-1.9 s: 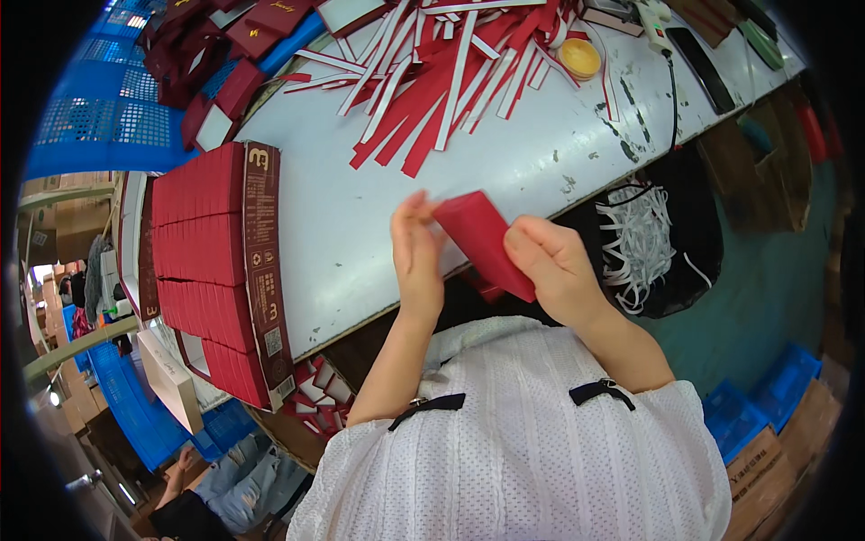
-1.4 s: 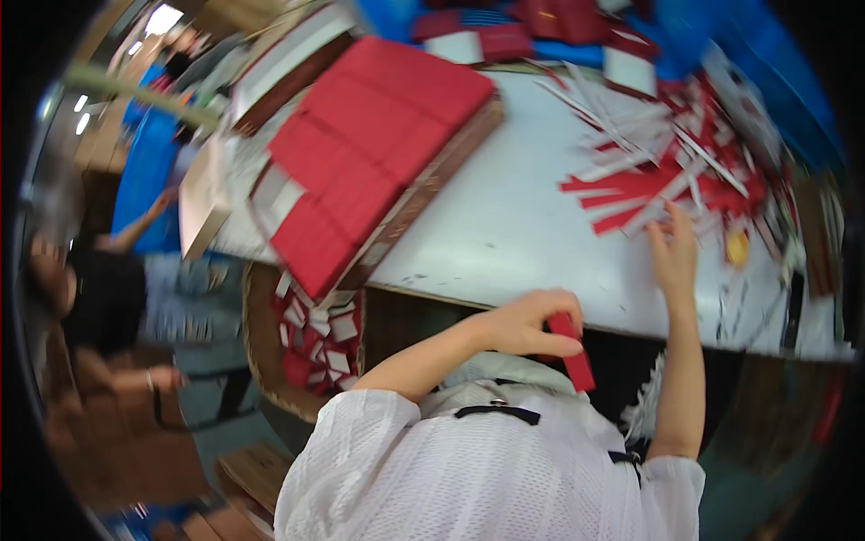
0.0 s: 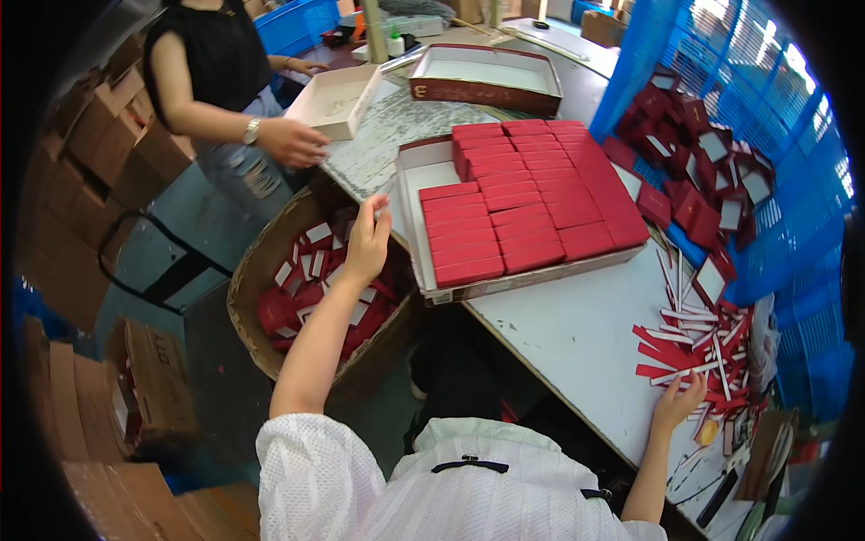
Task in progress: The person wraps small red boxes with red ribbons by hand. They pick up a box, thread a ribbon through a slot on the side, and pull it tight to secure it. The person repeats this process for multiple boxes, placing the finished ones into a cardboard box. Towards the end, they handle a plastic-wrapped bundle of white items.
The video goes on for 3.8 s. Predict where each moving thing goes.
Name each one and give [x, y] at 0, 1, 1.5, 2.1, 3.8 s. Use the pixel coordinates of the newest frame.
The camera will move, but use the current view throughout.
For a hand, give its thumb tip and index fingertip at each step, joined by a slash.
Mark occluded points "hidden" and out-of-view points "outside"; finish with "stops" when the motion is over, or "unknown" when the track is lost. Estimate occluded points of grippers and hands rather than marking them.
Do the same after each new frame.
left hand: [386, 211]/[384, 198] [357, 355]/[319, 345] [343, 354]/[322, 351] [302, 410]/[292, 408] [323, 365]/[305, 354]
right hand: [681, 378]/[695, 372] [546, 387]/[547, 369] [514, 312]/[523, 300] [541, 219]/[548, 215] [560, 301]/[548, 287]

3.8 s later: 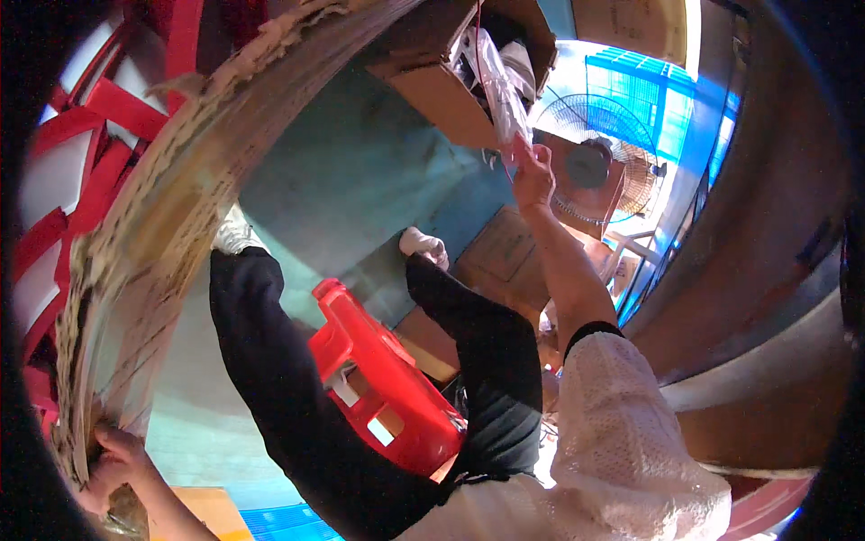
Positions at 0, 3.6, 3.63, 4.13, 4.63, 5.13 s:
bundle of clear plastic bags: [500, 92] [407, 482] [416, 524] outside outside outside
right hand: [521, 161]/[519, 134] [497, 482]/[518, 482] [492, 499]/[512, 508] outside outside outside

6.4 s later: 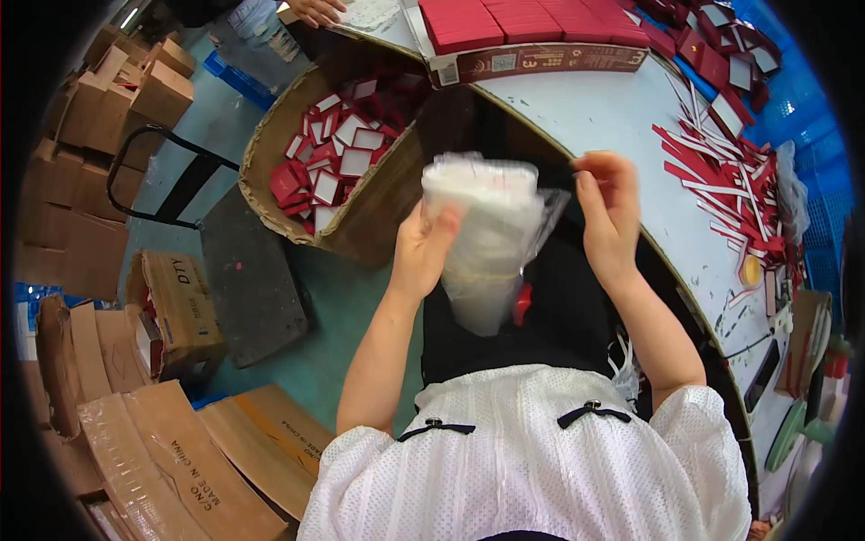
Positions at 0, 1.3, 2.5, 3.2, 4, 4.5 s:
bundle of clear plastic bags: [484, 243] [573, 274] [572, 277] [603, 286] [585, 297] [573, 255]
single clear plastic bag: hidden hidden [642, 203] [671, 213] [660, 198] [655, 79]
left hand: [451, 212]/[462, 197] [572, 287]/[575, 245] [568, 301]/[555, 230] [558, 339]/[553, 285] [566, 296]/[556, 285] [539, 290]/[498, 240]
right hand: [581, 174]/[585, 163] [645, 210]/[652, 220] [601, 220]/[612, 228] [699, 138]/[711, 158] [721, 103]/[728, 117] unknown

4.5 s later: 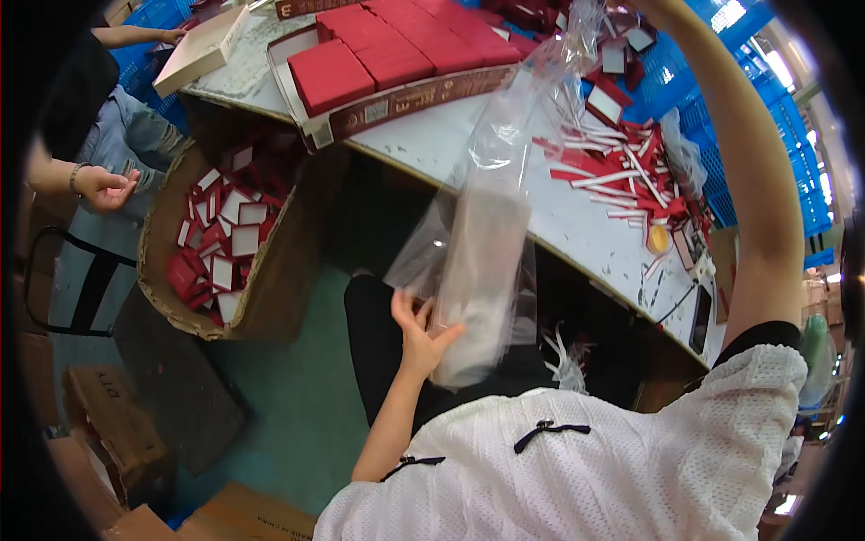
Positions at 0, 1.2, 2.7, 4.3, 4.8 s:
bundle of clear plastic bags: [481, 284] [496, 269] [457, 278] [414, 273] [437, 277]
single clear plastic bag: [534, 95] outside outside outside hidden
left hand: [458, 326]/[404, 290] [468, 323]/[447, 298] [380, 277]/[366, 276] [440, 300]/[413, 271] [436, 276]/[411, 227]

